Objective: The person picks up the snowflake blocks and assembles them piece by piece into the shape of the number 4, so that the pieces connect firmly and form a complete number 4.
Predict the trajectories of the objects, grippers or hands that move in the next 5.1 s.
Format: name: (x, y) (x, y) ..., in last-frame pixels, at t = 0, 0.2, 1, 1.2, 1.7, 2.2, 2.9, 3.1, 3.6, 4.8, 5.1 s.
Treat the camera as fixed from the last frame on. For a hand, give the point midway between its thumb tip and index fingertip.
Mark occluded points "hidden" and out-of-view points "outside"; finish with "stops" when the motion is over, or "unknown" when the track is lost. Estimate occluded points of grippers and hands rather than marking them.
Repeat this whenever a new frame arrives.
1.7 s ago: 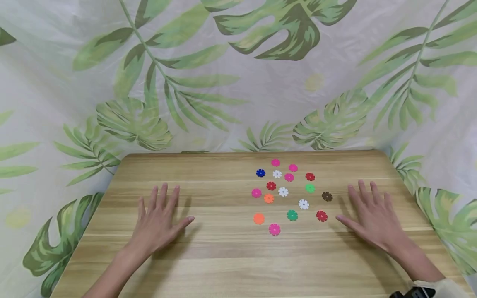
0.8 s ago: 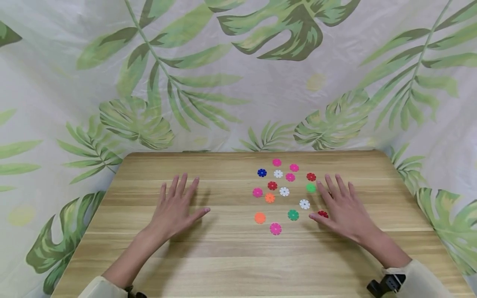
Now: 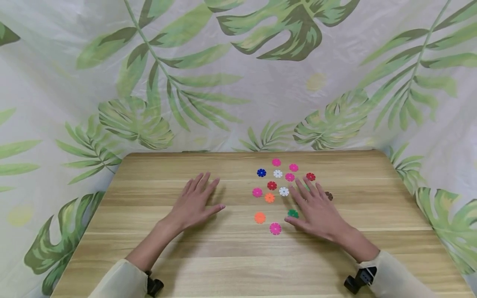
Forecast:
orange snowflake block: (260, 218) (260, 218) (260, 218) (260, 218) (260, 218) (260, 217) (261, 217) (261, 216) (261, 216) (268, 196) (266, 195)
left hand: (212, 191) (217, 191) (235, 188) (239, 188) (246, 190) (249, 191) (250, 191) (249, 191) (247, 190) (242, 196) (244, 195)
right hand: (278, 201) (272, 202) (257, 211) (255, 214) (251, 216) (251, 216) (251, 216) (251, 216) (252, 215) (259, 194) (259, 193)

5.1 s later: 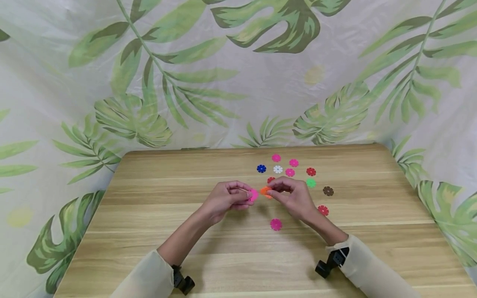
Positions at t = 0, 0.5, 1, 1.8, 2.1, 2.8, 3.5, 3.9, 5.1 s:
orange snowflake block: (265, 191) (263, 191) (262, 192) (261, 192) (261, 191) (258, 193) (255, 193) stops
right hand: (258, 190) (257, 191) (256, 191) (256, 192) (256, 190) (253, 192) (257, 197) (263, 209) (265, 221)

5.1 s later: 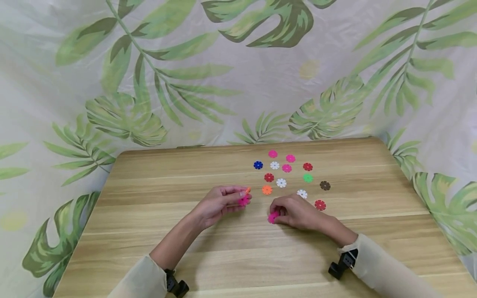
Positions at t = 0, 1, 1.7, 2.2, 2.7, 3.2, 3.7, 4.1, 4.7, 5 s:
orange snowflake block: (247, 190) (249, 191) (249, 192) (251, 192) (252, 192) (254, 192) (255, 193) (255, 194) (257, 195) (257, 197)
pink snowflake block: (274, 217) (273, 199) (269, 188) (268, 185) (267, 186) (265, 187) (264, 189) (263, 189) stops
left hand: (238, 192) (239, 192) (240, 192) (241, 193) (242, 193) (243, 194) (244, 194) (244, 195) stops
right hand: (262, 218) (264, 197) (263, 186) (261, 182) (260, 183) (258, 184) (256, 186) (256, 187) stops

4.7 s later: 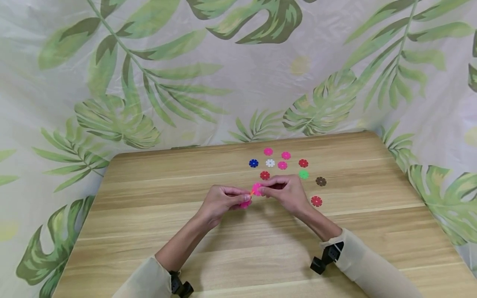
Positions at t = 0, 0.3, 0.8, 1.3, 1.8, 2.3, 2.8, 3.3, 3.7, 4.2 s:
pink snowflake block: (245, 204) (245, 205) (245, 203) (242, 204) (240, 205) (235, 204) stops
orange snowflake block: (252, 194) (252, 196) (251, 194) (250, 195) hidden hidden hidden hidden (241, 197) (242, 198)
pink snowflake block: (258, 190) (257, 192) (257, 190) (255, 190) (252, 192) (246, 189) (244, 188) stops
left hand: (241, 195) (241, 197) (241, 194) (240, 193) (240, 194) (234, 193) stops

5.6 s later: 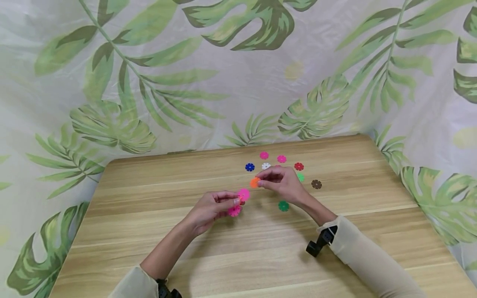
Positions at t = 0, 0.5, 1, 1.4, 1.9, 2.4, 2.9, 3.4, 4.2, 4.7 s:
orange snowflake block: (255, 183) (252, 186) (252, 186) (252, 188) (252, 188) (252, 187) (249, 186) stops
right hand: (249, 181) (247, 183) (246, 185) (246, 186) (246, 188) (247, 187) (251, 185) (263, 195) (272, 205) (272, 205)

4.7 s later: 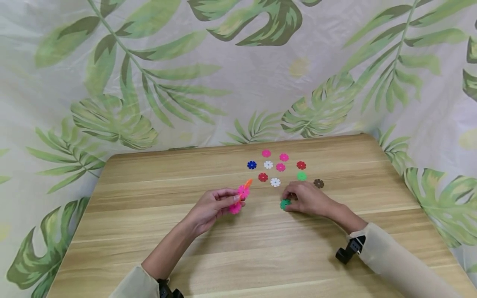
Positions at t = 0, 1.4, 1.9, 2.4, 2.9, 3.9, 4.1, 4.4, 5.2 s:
orange snowflake block: (248, 184) (254, 185) (255, 186) (255, 187) (256, 186) (258, 187) (257, 186) (257, 183) (252, 182)
dark green snowflake block: (285, 204) (272, 178) (265, 176) (263, 178) (263, 180) (264, 181) (263, 180) (264, 178) (257, 175)
right hand: (274, 204) (264, 176) (258, 174) (256, 176) (255, 177) (256, 179) (256, 178) (258, 173) (281, 187)

